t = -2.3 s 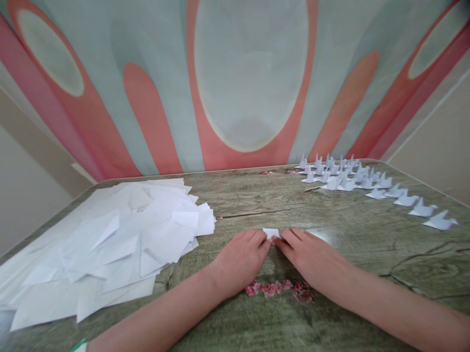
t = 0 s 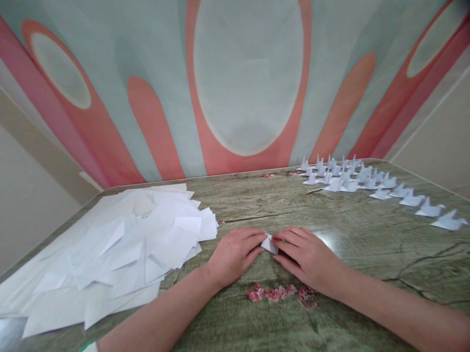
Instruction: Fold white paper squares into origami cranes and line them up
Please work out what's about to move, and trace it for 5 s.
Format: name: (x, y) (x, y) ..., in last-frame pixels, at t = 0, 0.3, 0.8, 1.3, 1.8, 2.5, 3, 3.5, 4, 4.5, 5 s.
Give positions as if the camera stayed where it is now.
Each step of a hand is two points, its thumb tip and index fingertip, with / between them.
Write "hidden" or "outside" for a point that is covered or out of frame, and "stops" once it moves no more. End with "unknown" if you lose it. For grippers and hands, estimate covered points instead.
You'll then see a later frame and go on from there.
left hand: (261, 250)/(271, 239) (262, 251)/(271, 243) (265, 252)/(270, 244) (268, 254)/(268, 253) (266, 250)/(269, 251) (267, 247)/(268, 250) (265, 245)/(267, 249) (264, 245)/(266, 248) (265, 245)/(266, 248) (263, 249)/(272, 247) (263, 256)/(271, 249)
right hand: (278, 257)/(273, 249) (279, 252)/(267, 246) (279, 251)/(268, 245) (280, 252)/(266, 247) (279, 250)/(267, 250) (276, 244)/(269, 246) (277, 244)/(271, 245) (294, 245)/(274, 250) (293, 255)/(272, 251) stops

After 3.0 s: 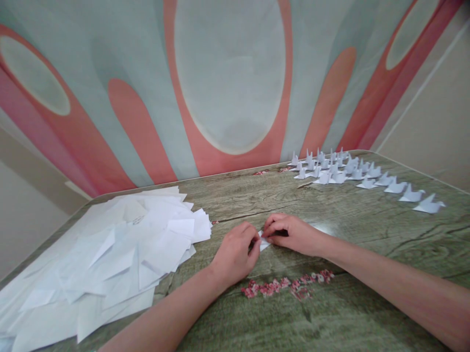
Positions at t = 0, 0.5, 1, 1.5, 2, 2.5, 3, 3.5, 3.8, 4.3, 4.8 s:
left hand: (258, 242)/(259, 246) (257, 242)/(259, 245) (258, 242)/(259, 245) (256, 246)/(265, 244) (257, 253)/(265, 246) (257, 252)/(264, 243) (250, 254)/(260, 243) (250, 254)/(258, 242) (252, 253)/(260, 246) (258, 247)/(251, 237) (257, 246)/(252, 238)
right hand: (270, 240)/(264, 241) (286, 240)/(266, 246) (285, 250)/(265, 248) (284, 249)/(266, 248) (284, 250)/(268, 249) (278, 251)/(265, 248) (278, 251)/(267, 249) (287, 232)/(273, 241) (269, 243)/(267, 238) stops

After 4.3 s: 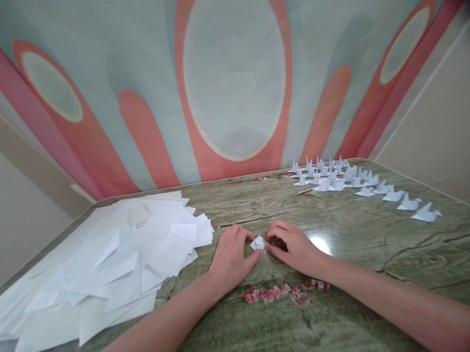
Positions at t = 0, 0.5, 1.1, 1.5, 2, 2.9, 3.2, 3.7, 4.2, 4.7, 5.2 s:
left hand: (260, 252)/(253, 242) (259, 251)/(254, 244) (263, 256)/(263, 252) (262, 256)/(261, 258) (262, 252)/(262, 257) (261, 252)/(266, 252) (261, 261)/(270, 254) (255, 269)/(268, 254) (254, 269)/(269, 253) (256, 264)/(267, 252) (254, 265)/(263, 255)
right hand: (269, 247)/(269, 244) (267, 248)/(269, 246) (272, 250)/(276, 254) (273, 253)/(274, 256) (274, 250)/(274, 253) (271, 245)/(274, 248) (271, 245)/(275, 248) (282, 243)/(273, 244) (293, 253)/(269, 253) (288, 254)/(269, 252) (287, 254)/(269, 253)

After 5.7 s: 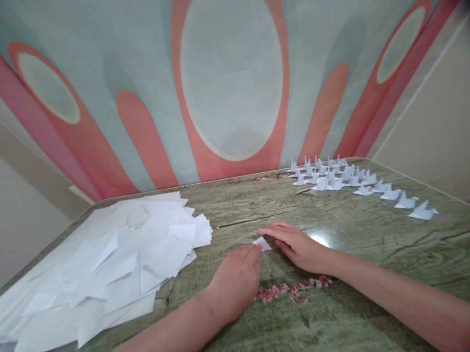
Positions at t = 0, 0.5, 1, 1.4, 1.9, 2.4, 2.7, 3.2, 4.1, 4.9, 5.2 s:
left hand: (254, 275)/(263, 255) (254, 264)/(265, 249) (259, 258)/(265, 246) (258, 256)/(265, 245) (260, 257)/(265, 257) (263, 257)/(263, 256) (263, 256)/(263, 255) (263, 256)/(263, 255) (268, 272)/(269, 254) (259, 271)/(270, 252) (259, 268)/(271, 252)
right hand: (281, 242)/(259, 232) (282, 246)/(264, 240) (279, 257)/(269, 252) (278, 258)/(268, 257) (272, 255)/(269, 257) (271, 250)/(273, 254) (272, 249)/(273, 253) (273, 250)/(272, 250) (279, 250)/(271, 256) (290, 261)/(269, 253) (288, 261)/(268, 254)

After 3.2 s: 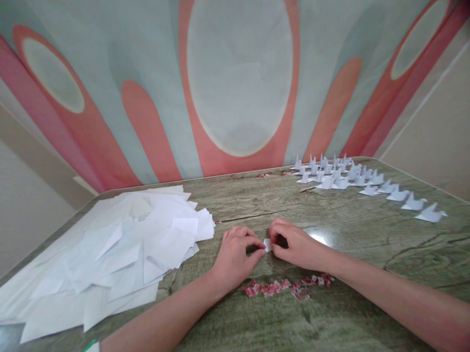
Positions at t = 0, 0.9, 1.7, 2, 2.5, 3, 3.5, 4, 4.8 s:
small folded white paper: (267, 245) (269, 244) (269, 244) (270, 244) (269, 243) (266, 244) (266, 246) (264, 245) (271, 236)
left hand: (265, 251)/(265, 250) (270, 267)/(271, 249) (261, 266)/(273, 248) (261, 263)/(274, 248) (276, 278)/(272, 249) (273, 277)/(267, 249) (259, 254)/(264, 257) (262, 253)/(267, 242) (268, 238)/(264, 241)
right hand: (275, 245)/(274, 246) (281, 246)/(273, 251) (292, 258)/(271, 248) (290, 258)/(270, 250) (285, 256)/(272, 252) (281, 258)/(275, 256) (279, 253)/(272, 252) (276, 247)/(268, 239) (276, 240)/(278, 245)

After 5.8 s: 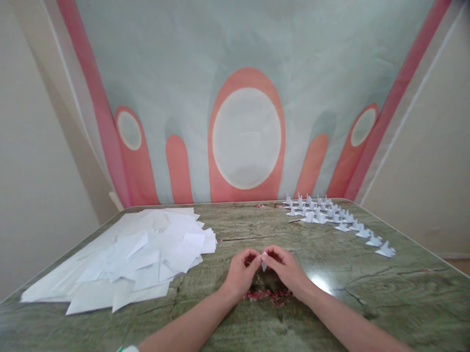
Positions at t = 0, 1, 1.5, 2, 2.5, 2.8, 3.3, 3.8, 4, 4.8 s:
left hand: (264, 257)/(262, 263) (262, 256)/(260, 261) (263, 261)/(261, 263) (261, 259)/(258, 262) (259, 255)/(261, 251) stops
right hand: (265, 254)/(264, 258) (265, 262)/(267, 268) (263, 263)/(266, 270) (268, 256)/(270, 264) (267, 258)/(264, 253) (265, 261)/(262, 250) stops

